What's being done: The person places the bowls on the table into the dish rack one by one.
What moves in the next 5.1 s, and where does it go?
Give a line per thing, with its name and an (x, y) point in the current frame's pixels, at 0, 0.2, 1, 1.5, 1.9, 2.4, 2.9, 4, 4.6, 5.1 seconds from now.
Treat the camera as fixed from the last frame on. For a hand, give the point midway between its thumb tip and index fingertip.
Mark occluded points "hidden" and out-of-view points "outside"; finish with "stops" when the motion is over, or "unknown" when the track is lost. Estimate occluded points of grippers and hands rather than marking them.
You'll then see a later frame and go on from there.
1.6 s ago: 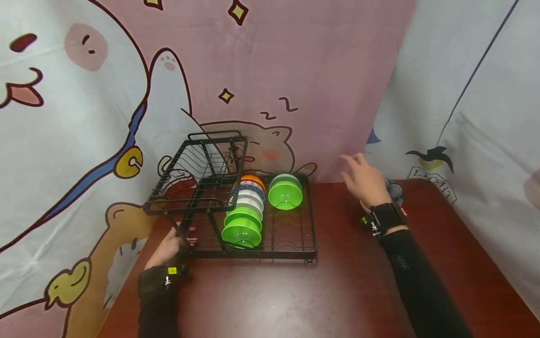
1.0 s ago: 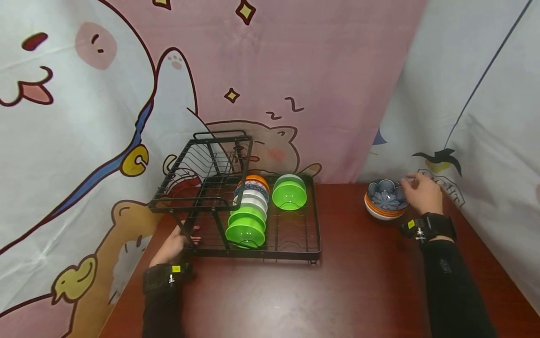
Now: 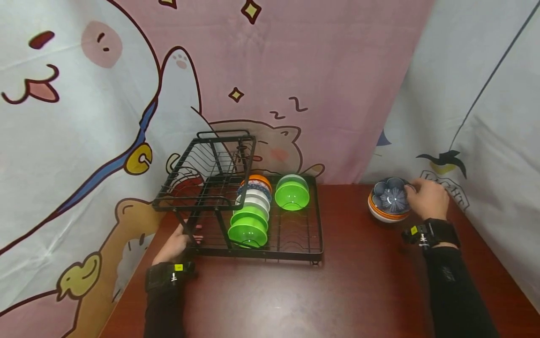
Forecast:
blue-gray flower-patterned bowl: (391, 195) (395, 191) (438, 176) (426, 178) (414, 175) (360, 166) (314, 172) (289, 194) (287, 199) (290, 206)
right hand: (413, 186) (418, 182) (434, 181) (428, 183) (417, 178) (369, 164) (324, 169) (295, 189) (289, 195) (291, 201)

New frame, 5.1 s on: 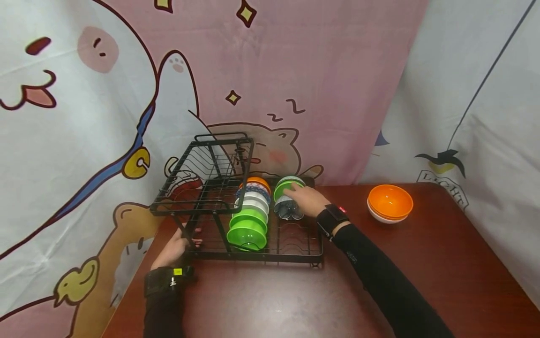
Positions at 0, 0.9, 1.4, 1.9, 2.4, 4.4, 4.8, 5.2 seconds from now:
orange plastic bowl: (391, 201) (391, 201) (391, 201) (391, 201) (391, 201) (414, 179) (428, 183) (419, 185)
right hand: (290, 202) (292, 196) (294, 197) (300, 192) (352, 172) (429, 182) (424, 181) (425, 186)

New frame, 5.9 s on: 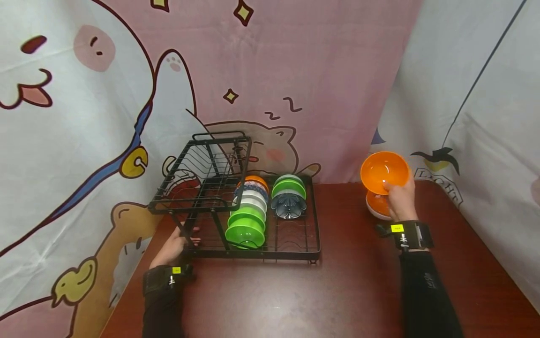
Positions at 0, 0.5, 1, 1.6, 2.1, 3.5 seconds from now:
orange plastic bowl: (385, 173) (334, 177) (298, 189) (283, 203) (283, 211) (285, 215)
right hand: (394, 174) (343, 174) (308, 183) (284, 202) (284, 212) (290, 207)

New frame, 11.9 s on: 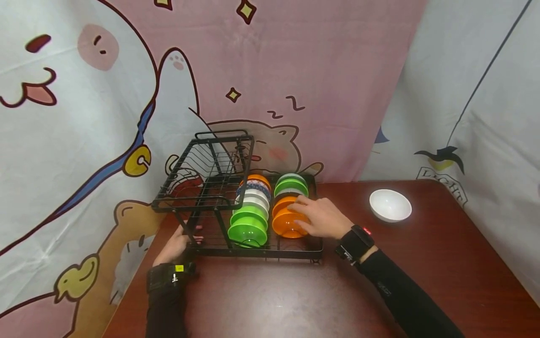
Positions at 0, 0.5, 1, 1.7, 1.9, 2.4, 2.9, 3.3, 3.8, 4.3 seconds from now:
white bowl: (390, 206) (390, 206) (390, 206) (390, 206) (390, 206) (390, 206) (392, 205) (406, 182) (404, 185) (391, 182)
right hand: (292, 217) (320, 191) (333, 197) (393, 174) (407, 185) (407, 207) (407, 206) (414, 183) (412, 184) (402, 180)

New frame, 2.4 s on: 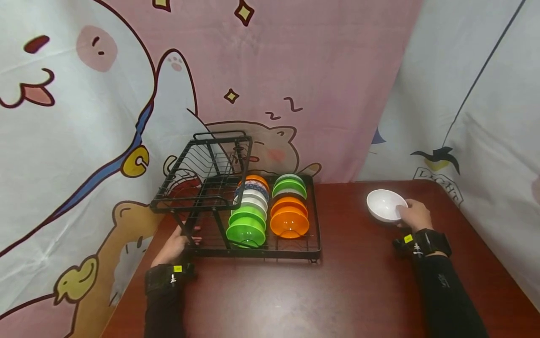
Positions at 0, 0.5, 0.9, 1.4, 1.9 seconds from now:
white bowl: (386, 206) (389, 204) (402, 181) (400, 185) (387, 182)
right hand: (404, 207) (404, 205) (410, 183) (409, 184) (398, 180)

